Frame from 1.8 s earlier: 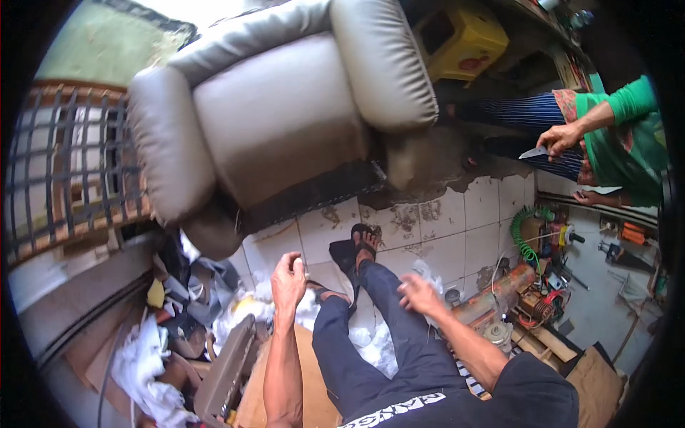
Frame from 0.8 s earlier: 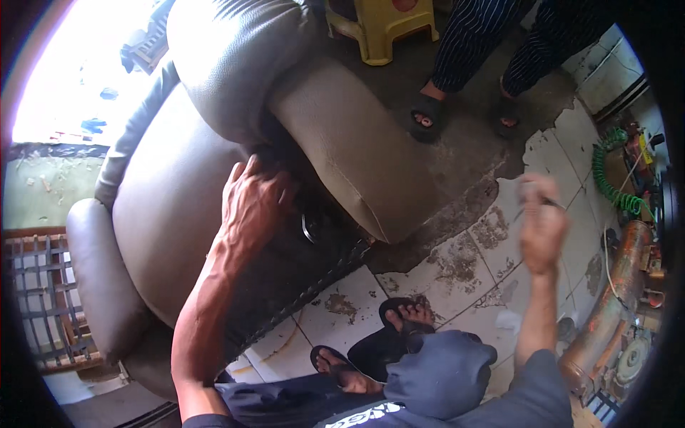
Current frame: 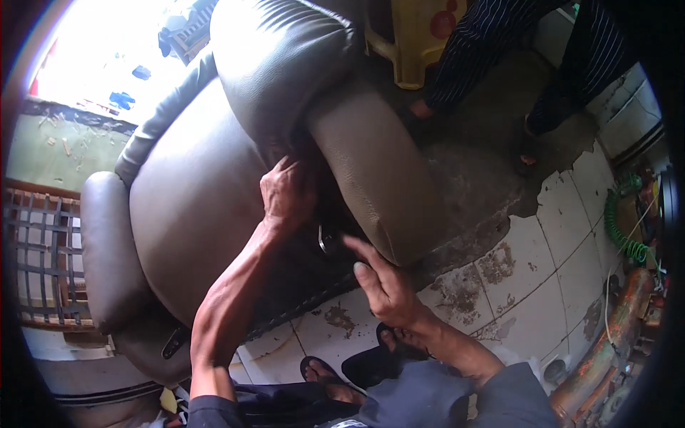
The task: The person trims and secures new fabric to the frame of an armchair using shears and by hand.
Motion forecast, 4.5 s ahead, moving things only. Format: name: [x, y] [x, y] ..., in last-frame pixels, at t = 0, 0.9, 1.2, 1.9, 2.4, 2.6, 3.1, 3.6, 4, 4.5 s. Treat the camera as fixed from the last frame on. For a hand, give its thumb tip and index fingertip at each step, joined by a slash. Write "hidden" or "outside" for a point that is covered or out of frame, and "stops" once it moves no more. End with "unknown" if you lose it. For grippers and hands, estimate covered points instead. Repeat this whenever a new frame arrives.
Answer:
left hand: [314, 173]/[309, 172] [301, 190]/[303, 177] [309, 197]/[312, 183] [313, 198]/[310, 185] [312, 200]/[310, 185] [317, 199]/[314, 185] [320, 198]/[315, 175] [344, 227]/[342, 244] [348, 233]/[341, 248] [343, 227]/[340, 247]
right hand: [353, 263]/[343, 244] [331, 175]/[326, 160] [356, 174]/[355, 155] [345, 181]/[345, 161] [340, 180]/[345, 169] [343, 164]/[343, 155] [345, 173]/[340, 160] [347, 185]/[344, 180] [344, 184]/[341, 171] [341, 182]/[353, 164]

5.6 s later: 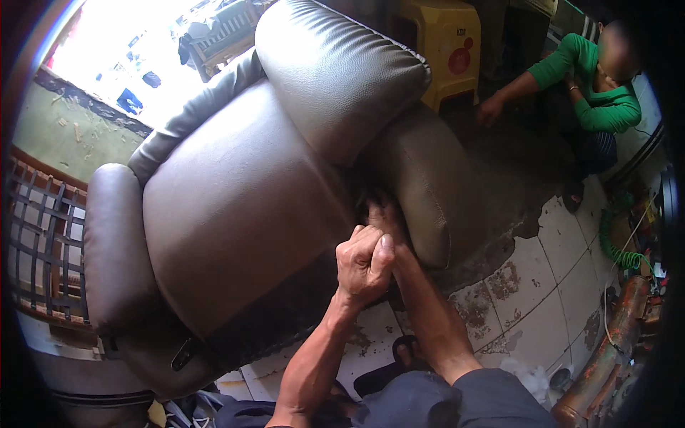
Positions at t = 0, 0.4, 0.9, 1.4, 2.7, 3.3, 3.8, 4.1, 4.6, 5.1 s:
left hand: [386, 238]/[380, 254] [404, 226]/[394, 243] [395, 235]/[385, 249] [347, 227]/[351, 194] [193, 318]/[203, 299] [190, 295]/[178, 286] [203, 309]/[203, 298] [243, 372]/[230, 362] [236, 350]/[221, 345] [217, 336]/[220, 351]
right hand: [368, 197]/[377, 186] [376, 193]/[372, 200] [371, 197]/[373, 193] [370, 187]/[363, 179] [405, 238]/[420, 210] [306, 326]/[291, 301] [239, 291]/[210, 276] [253, 317]/[237, 308] [453, 331]/[465, 315] [437, 368]/[448, 348]

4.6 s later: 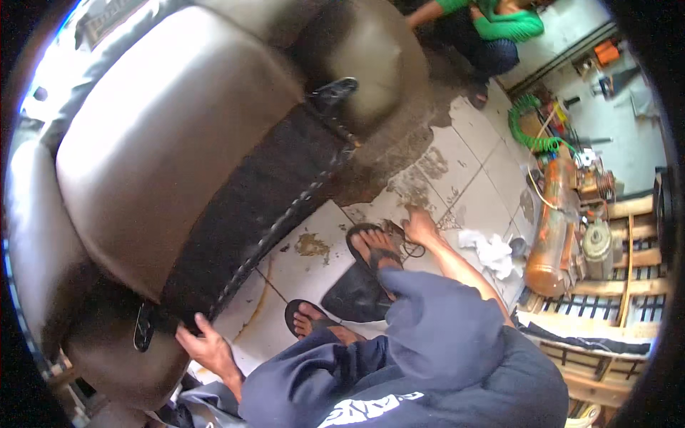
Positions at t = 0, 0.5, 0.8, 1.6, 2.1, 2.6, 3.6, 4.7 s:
metal shears: [410, 242] [398, 246] [402, 245] [254, 292] [241, 295] [265, 302] [250, 308] [256, 318]
left hand: [196, 315]/[178, 319] [170, 309]/[181, 329] [171, 313]/[184, 333] [188, 312]/[182, 313] [193, 313]/[188, 311] [202, 313]/[197, 309] [206, 310]/[195, 307] [203, 315]/[194, 306]
right hand: [400, 221]/[406, 205] [398, 264]/[401, 241] [410, 273]/[410, 247] [287, 306]/[265, 281] [283, 307]/[260, 279] [295, 316]/[271, 290] [289, 321]/[260, 295] [291, 322]/[261, 305]

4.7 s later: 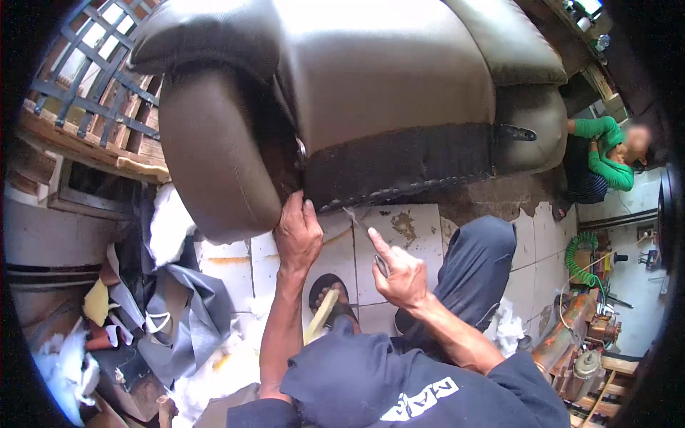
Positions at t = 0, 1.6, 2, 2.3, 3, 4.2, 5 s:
metal shears: [366, 235] [345, 219] [336, 210] [326, 235] [334, 237] [317, 236] [345, 223]
left hand: [307, 203]/[300, 192] [238, 235]/[196, 216] [238, 218]/[202, 188] [240, 221]/[201, 187] [243, 220]/[208, 184] [235, 229]/[203, 197] [244, 234]/[210, 203]
right hand: [377, 264]/[373, 230] [372, 254]/[358, 217] [347, 244]/[347, 225] [336, 258]/[335, 229] [335, 247]/[330, 227] [327, 254]/[326, 235] [354, 244]/[368, 221]

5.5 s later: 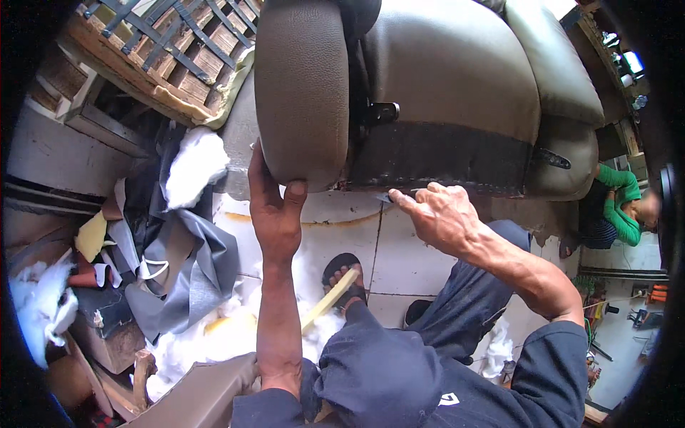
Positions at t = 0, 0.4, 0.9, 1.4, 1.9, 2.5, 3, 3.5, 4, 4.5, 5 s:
metal shears: [390, 198] [388, 201] [375, 172] [389, 187] [383, 194] [384, 174] [401, 195] [391, 164] [426, 189] [416, 182] [420, 186]
left hand: [303, 182]/[260, 142] [307, 180]/[269, 141] [307, 178]/[273, 146] [301, 174]/[261, 139] [304, 174]/[274, 142] [300, 167]/[267, 132] [305, 169]/[274, 134] [301, 175]/[272, 140] [310, 170]/[273, 133] [297, 185]/[270, 158] [285, 182]/[258, 156]
right hand: [417, 212]/[399, 190] [406, 224]/[394, 195] [400, 162]/[388, 158] [426, 199]/[406, 186] [410, 203]/[410, 198] [416, 161]/[405, 161] [429, 216]/[419, 197] [416, 147]/[411, 150] [454, 198]/[439, 191] [441, 172]/[428, 169] [454, 183]/[439, 181]

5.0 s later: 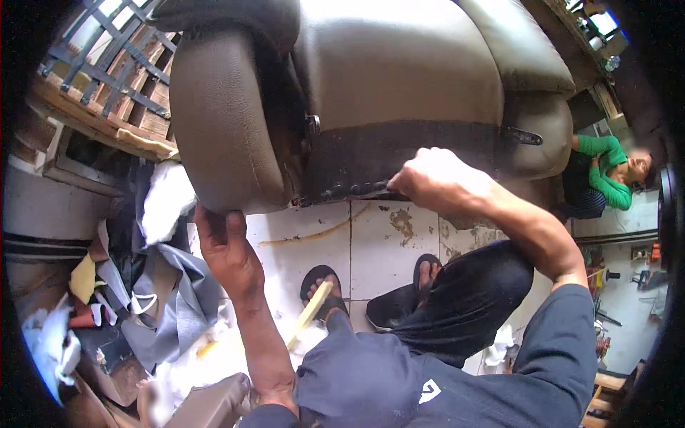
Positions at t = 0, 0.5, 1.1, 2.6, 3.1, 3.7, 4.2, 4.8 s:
metal shears: [379, 192] [401, 194] [384, 182] [413, 211] [396, 223] [395, 223] [398, 210] [380, 215]
left hand: [236, 213]/[210, 191] [232, 217]/[208, 194] [229, 227]/[212, 202] [236, 135]/[187, 76] [243, 172]/[182, 114] [246, 165]/[191, 110] [252, 160]/[197, 107] [239, 163]/[189, 112]
right hand: [413, 183]/[399, 183] [433, 196]/[416, 191] [407, 171]/[399, 168] [428, 224]/[422, 227] [388, 239]/[393, 236] [386, 253]/[409, 221] [397, 238]/[408, 214] [368, 245]/[388, 208]

